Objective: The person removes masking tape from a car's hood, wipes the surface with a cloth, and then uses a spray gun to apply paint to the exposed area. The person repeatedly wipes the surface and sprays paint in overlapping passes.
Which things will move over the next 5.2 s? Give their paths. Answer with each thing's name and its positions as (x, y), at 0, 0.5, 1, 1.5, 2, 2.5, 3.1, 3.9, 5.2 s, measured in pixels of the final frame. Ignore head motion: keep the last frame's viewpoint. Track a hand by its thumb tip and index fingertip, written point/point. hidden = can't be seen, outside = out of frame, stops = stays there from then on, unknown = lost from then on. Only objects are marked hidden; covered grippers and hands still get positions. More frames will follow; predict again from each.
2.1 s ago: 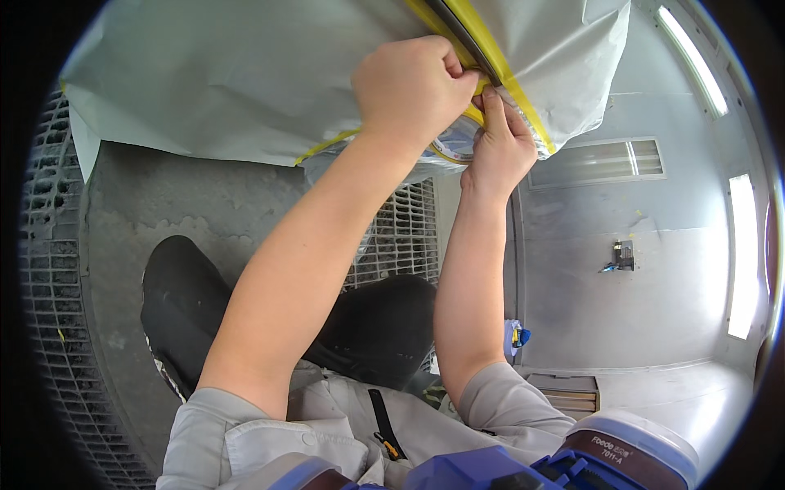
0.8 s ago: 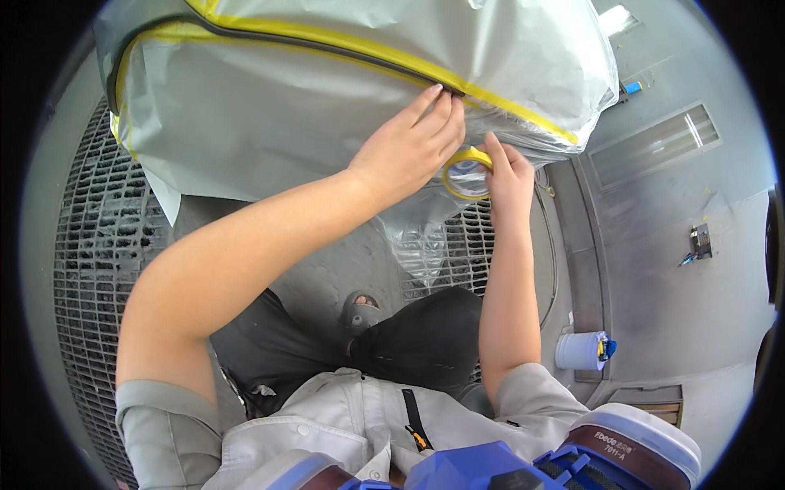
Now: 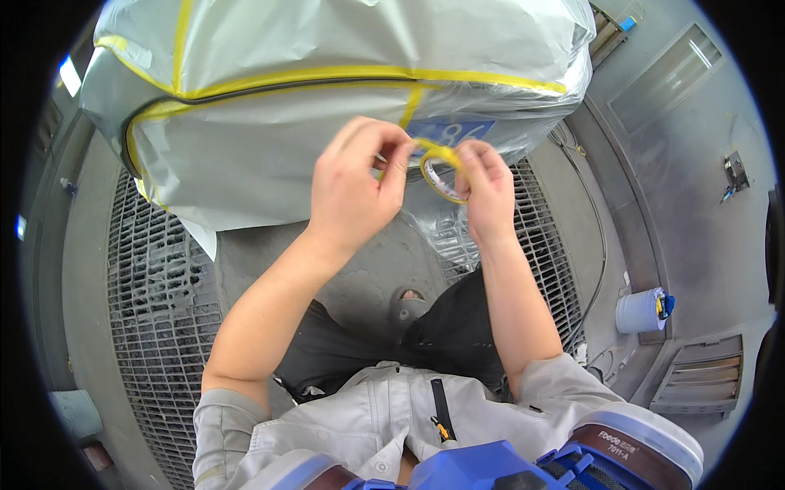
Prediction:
yellow masking tape roll: (446, 173) (416, 144) (423, 144) (494, 251) (513, 242) (529, 384) (591, 413) (707, 193) (720, 163)
left hand: (405, 142)/(400, 142) (409, 77)/(401, 74) (407, 65)/(397, 62) (403, 85)/(404, 79) (364, 91)/(368, 90) (221, 366)/(245, 339) (420, 116)/(410, 123) (652, 163)/(643, 159) (723, 169)/(723, 166)
right hand: (463, 152)/(454, 147) (416, 93)/(416, 101) (413, 98)/(423, 113) (482, 271)/(483, 247) (475, 303)/(473, 264) (493, 400)/(494, 396) (562, 415)/(558, 420) (702, 204)/(698, 201) (719, 206)/(718, 207)

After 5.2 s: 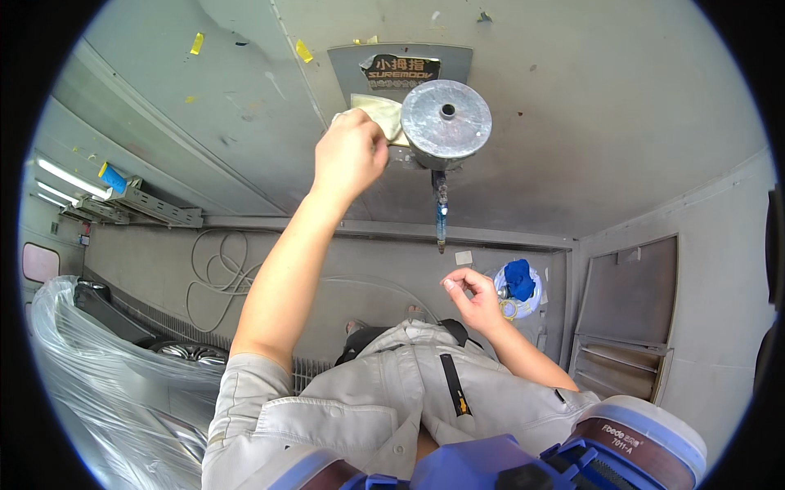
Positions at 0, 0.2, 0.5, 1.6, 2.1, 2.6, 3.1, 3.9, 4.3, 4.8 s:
yellow masking tape roll: (354, 221) (353, 173) stops
pale yellow wiping cloth: (380, 118) (345, 108) (334, 120) (268, 261) (214, 298) (219, 298) (218, 310) (278, 360) (262, 392) (204, 428)
left hand: (381, 139)/(373, 130) (321, 109)/(329, 109) (275, 119)/(287, 110) (250, 272)/(251, 251) (204, 268)/(226, 245) (230, 290)/(223, 278) (259, 309)/(270, 301) (275, 339)/(269, 288) (243, 361)/(242, 348) (215, 397)/(200, 384)
right hand: (447, 283)/(445, 284) (457, 285)/(455, 285) (433, 274)/(431, 275) (368, 254)/(359, 250) (278, 267)/(278, 254) (262, 286)/(270, 281) (264, 317)/(272, 310) (317, 245)/(273, 271) (313, 306)/(312, 278) (262, 357)/(260, 338)

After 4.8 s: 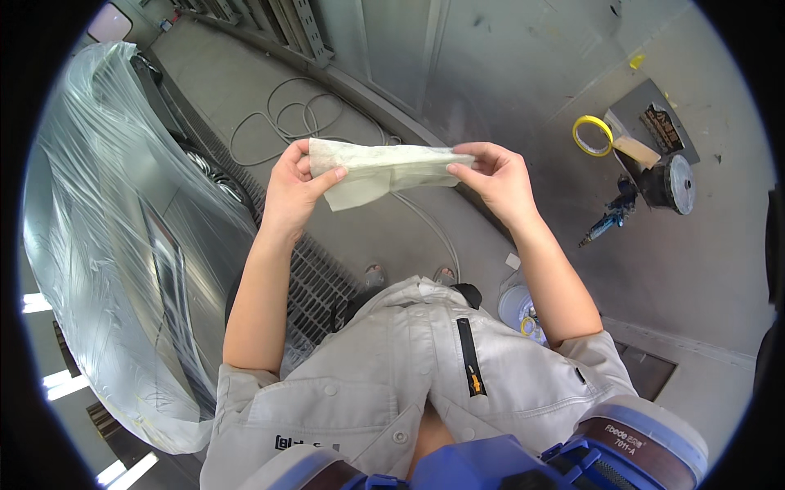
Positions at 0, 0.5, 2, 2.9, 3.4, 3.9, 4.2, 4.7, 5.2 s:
pale yellow wiping cloth: (386, 169) (327, 178) (419, 265) (352, 470) outside (387, 489) outside outside hidden
blue spray gun with gray cup: (650, 192) (650, 192) (650, 192) (538, 288) (216, 452) (193, 453) (240, 427) (732, 261) hidden
left hand: (344, 169)/(329, 146) (278, 195)/(274, 157) (386, 278)/(376, 251) (336, 461)/(336, 469) outside outside (406, 480)/(405, 479) outside unknown
right hand: (454, 167)/(456, 152) (394, 174)/(407, 166) (565, 293)/(586, 283) (456, 328)/(461, 306) (244, 458)/(233, 449) (235, 444)/(227, 447) (289, 436)/(277, 432) (706, 322)/(705, 315) (757, 189)/(749, 160)

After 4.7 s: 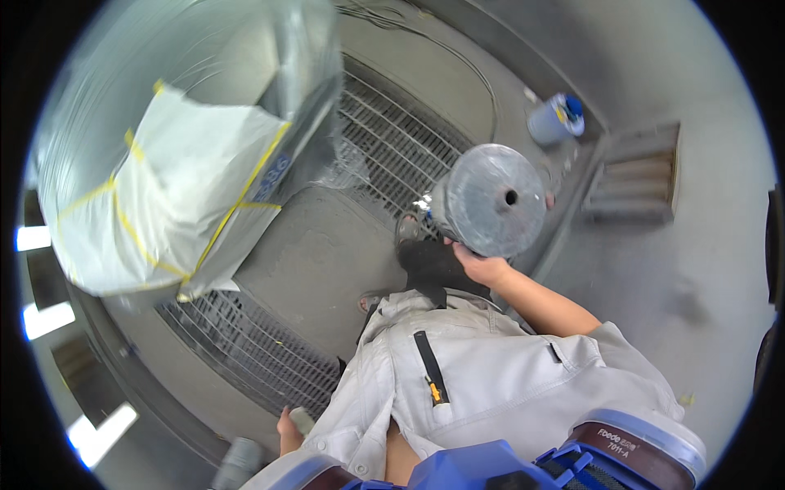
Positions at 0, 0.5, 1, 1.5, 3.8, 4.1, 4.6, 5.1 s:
pale yellow wiping cloth: (302, 420) (563, 62) hidden hidden (84, 324) hidden hidden hidden
blue spray gun with gray cup: (481, 205) (610, 85) (594, 13) (534, 33) hidden hidden hidden hidden
long gray air hose: (472, 67) (472, 67) (472, 67) (542, 127) (715, 344) outside outside outside
left hand: (287, 403)/(295, 405) (569, 84)/(559, 45) (575, 19)/(576, 8) (525, 27)/(525, 21) unknown
right hand: (457, 247)/(450, 242) (575, 141)/(575, 114) (564, 55)/(564, 41) (547, 148)/(548, 155) unknown

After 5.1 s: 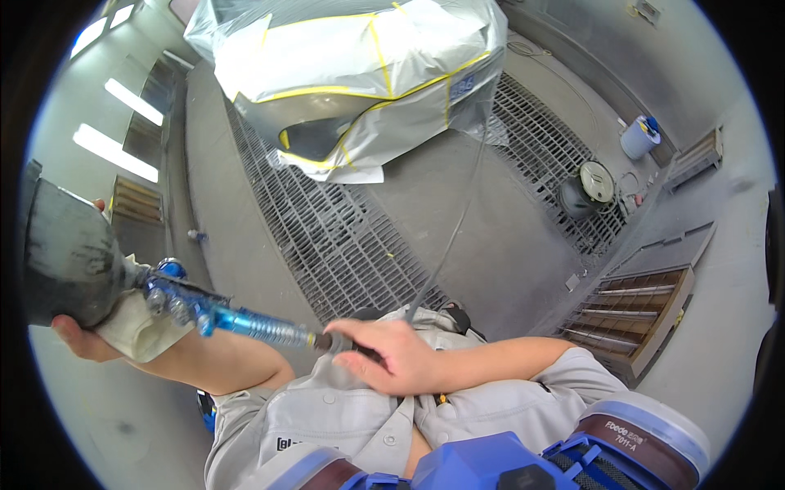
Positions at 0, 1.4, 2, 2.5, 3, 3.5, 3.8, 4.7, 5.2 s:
pale yellow wiping cloth: (141, 326) (253, 221) (257, 155) (299, 131) (263, 149) (363, 110) (374, 103) (417, 82) (325, 116)
blue spray gun with gray cup: (116, 272) (281, 165) (343, 126) (331, 131) (367, 162) (396, 179) (408, 189) (397, 182) (386, 176)
long gray air hose: (455, 233) (252, 264) (288, 189) (274, 163) (396, 126) (432, 143) (442, 152) (444, 160) (435, 158)
left hand: (56, 316)/(51, 230) (261, 205)/(262, 204) (252, 152)/(254, 155) (300, 143)/(316, 128) (267, 133)/(275, 131) (354, 130)/(374, 120) (385, 120)/(391, 116) (394, 99)/(401, 94) (315, 133)/(338, 125)
right hand: (340, 352)/(323, 322) (270, 198)/(261, 220) (317, 146)/(308, 162) (309, 139)/(305, 150) (344, 168)/(328, 169) (371, 184)/(353, 184) (380, 192)/(363, 188) (368, 183)/(360, 178) (358, 181)/(355, 175)

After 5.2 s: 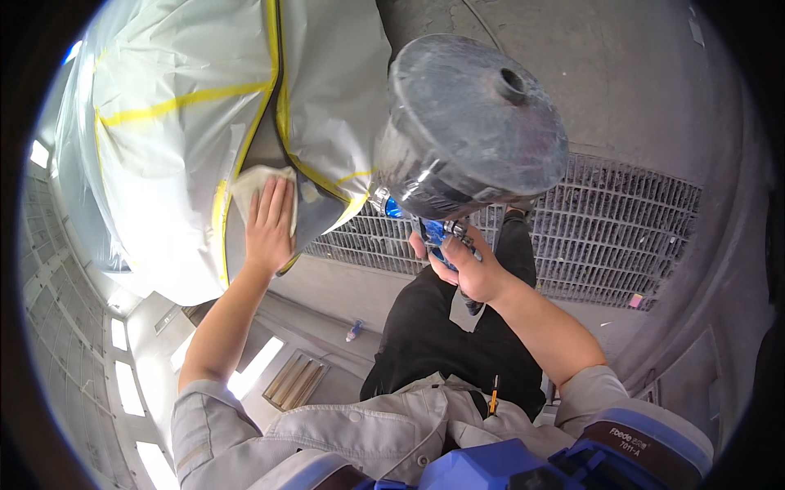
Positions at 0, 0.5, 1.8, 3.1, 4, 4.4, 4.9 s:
pale yellow wiping cloth: (263, 196) (267, 173) (254, 184) (302, 162) (245, 262) (214, 280) (220, 282)
blue spray gun with gray cup: (456, 157) (445, 182) (411, 224) (416, 304) (346, 364) (327, 357) (333, 338)
long gray air hose: (481, 24) (481, 55) (400, 102) (439, 261) (323, 321) (300, 317) (311, 312)
left hand: (289, 222)/(290, 175) (300, 199)/(293, 155) (292, 204)/(271, 180) (319, 190)/(330, 164) (260, 267)/(246, 260) (233, 279)/(219, 276) (235, 278)/(223, 279)
right hand: (439, 239)/(414, 221) (427, 261)/(408, 242) (394, 285)/(385, 277) (395, 333)/(385, 325) (329, 376)/(329, 346) (313, 367)/(317, 336) (317, 349)/(321, 322)

